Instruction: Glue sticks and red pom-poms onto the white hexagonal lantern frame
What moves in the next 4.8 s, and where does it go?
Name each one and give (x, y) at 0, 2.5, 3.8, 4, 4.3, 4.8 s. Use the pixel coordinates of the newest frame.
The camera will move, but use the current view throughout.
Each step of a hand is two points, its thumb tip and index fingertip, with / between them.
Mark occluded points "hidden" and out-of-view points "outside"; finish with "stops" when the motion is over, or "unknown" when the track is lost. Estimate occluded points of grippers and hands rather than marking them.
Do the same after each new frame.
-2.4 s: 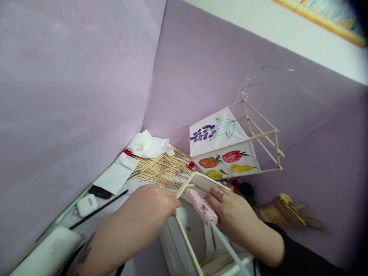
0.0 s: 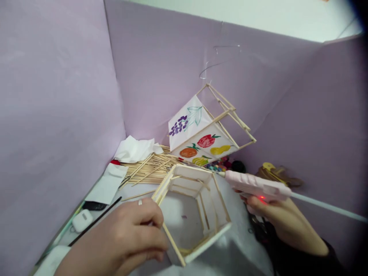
white hexagonal lantern frame: (191, 213) (213, 215) (201, 213) stops
pink hot glue gun: (257, 188) (268, 239) (293, 221) (259, 208) (258, 208) (305, 215)
left hand: (165, 236)/(171, 247) (174, 235)/(185, 227) (184, 170)/(177, 173) (183, 170)/(176, 172) (183, 170)/(176, 172) (186, 175)/(179, 171)
right hand: (240, 194)/(232, 187) (252, 226)/(235, 214) (284, 229)/(254, 213) (259, 225)/(235, 216) (256, 223)/(235, 215) (297, 215)/(277, 204)

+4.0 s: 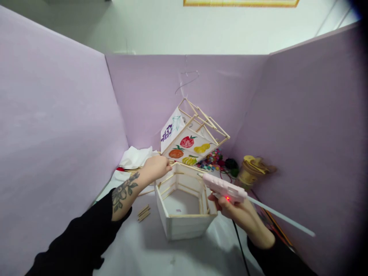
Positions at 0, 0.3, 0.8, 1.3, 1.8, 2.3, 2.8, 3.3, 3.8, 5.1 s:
white hexagonal lantern frame: (185, 202) (185, 202) (184, 201) (164, 185) (114, 201) (153, 254) (144, 193) (179, 238) (189, 203) (189, 192)
pink hot glue gun: (224, 189) (223, 189) (262, 192) (243, 195) (238, 198) (236, 198) (238, 197) (252, 196) (258, 196) (236, 196)
left hand: (170, 168)/(166, 171) (170, 168)/(166, 170) (172, 171)/(168, 169) (156, 140)/(152, 145) (98, 138)/(99, 147) (127, 181)/(126, 189) (131, 165)/(140, 154) (172, 183)/(176, 180) (182, 170)/(176, 169) (163, 197)/(170, 202)
right hand: (219, 199)/(211, 200) (216, 197)/(211, 199) (253, 192)/(245, 187) (236, 197)/(231, 194) (229, 201)/(226, 197) (226, 202)/(224, 199) (228, 201)/(226, 197) (242, 197)/(239, 195) (248, 194)/(245, 194) (233, 201)/(226, 203)

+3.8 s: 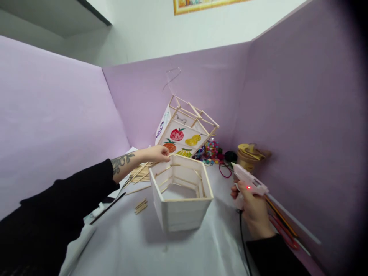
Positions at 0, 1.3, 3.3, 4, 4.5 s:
white hexagonal lantern frame: (181, 193) (179, 183) (173, 186) stops
pink hot glue gun: (248, 182) (226, 184) hidden (225, 188) hidden
left hand: (170, 161)/(166, 160) (149, 184)/(156, 189) (135, 185)/(138, 186) (142, 190)/(148, 183) (143, 191)/(150, 184)
right hand: (236, 180)/(237, 182) (224, 189)/(220, 193) unknown

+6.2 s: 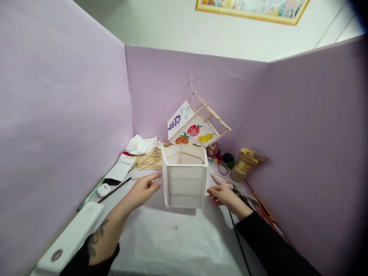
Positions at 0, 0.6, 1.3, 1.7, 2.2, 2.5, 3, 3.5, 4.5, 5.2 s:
white hexagonal lantern frame: (185, 176) (190, 171) (187, 169) (186, 167) (186, 172) (186, 171) (190, 176) stops
pink hot glue gun: (223, 183) (224, 185) (223, 184) (248, 174) (225, 157) (225, 157) (232, 145) (227, 155) (224, 157) (222, 155)
short wooden stick: (153, 182) hidden hidden hidden hidden hidden (159, 157) (198, 145) (202, 149) (201, 147)
left hand: (162, 181)/(161, 176) (181, 174)/(180, 171) (158, 170)/(162, 168) (194, 184)/(196, 177) (201, 186)/(199, 192) (205, 189)/(202, 183) (164, 154)/(164, 161) (205, 142)/(198, 147) (207, 145)/(195, 146) (206, 144)/(192, 145)
right hand: (205, 185)/(206, 190) (231, 191)/(233, 194) (226, 190)/(234, 188) (241, 179)/(240, 183) (214, 163)/(216, 159) (215, 162)/(217, 159) (229, 147)/(224, 150) (218, 158)/(211, 158) (216, 159)/(210, 162) (215, 157)/(211, 160)

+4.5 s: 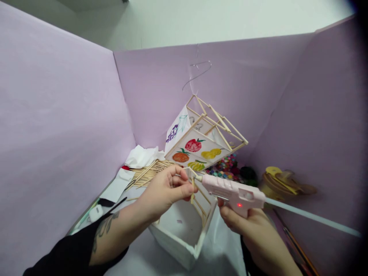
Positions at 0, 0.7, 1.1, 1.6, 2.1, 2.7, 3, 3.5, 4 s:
pink hot glue gun: (233, 195) (230, 192) (237, 193) (228, 199) (228, 198) (226, 197) (224, 198) (239, 194) (300, 181)
short wooden stick: (193, 190) (191, 188) (186, 179) (184, 174) (183, 173) (182, 172) (183, 173) (182, 172) hidden
left hand: (200, 187)/(185, 181) (198, 185)/(180, 182) (192, 176)/(174, 175) (190, 173)/(173, 173) (189, 173)/(172, 173) (188, 172)/(169, 173) (189, 172)/(171, 174) (186, 172)/(167, 174) (183, 173)/(186, 174)
right hand: (218, 203)/(214, 198) (215, 201)/(214, 196) (217, 201)/(216, 198) (212, 206)/(211, 203) (213, 206)/(213, 200) (212, 206)/(210, 199) (210, 206)/(208, 197) (222, 207)/(217, 203) (285, 187)/(276, 183)

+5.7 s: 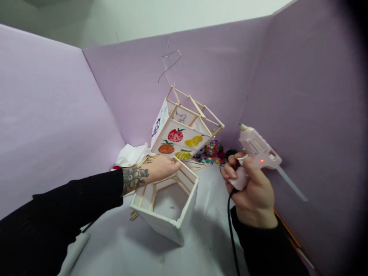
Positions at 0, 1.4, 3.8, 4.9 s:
pink hot glue gun: (257, 153) (254, 152) (248, 154) (215, 162)
left hand: (172, 164)/(177, 166) (172, 166)/(172, 169) (167, 156)/(163, 159) (137, 205)/(134, 211)
right hand: (243, 157)/(238, 158) (241, 157)/(235, 158) (234, 158)/(230, 159) (204, 166)/(209, 168)

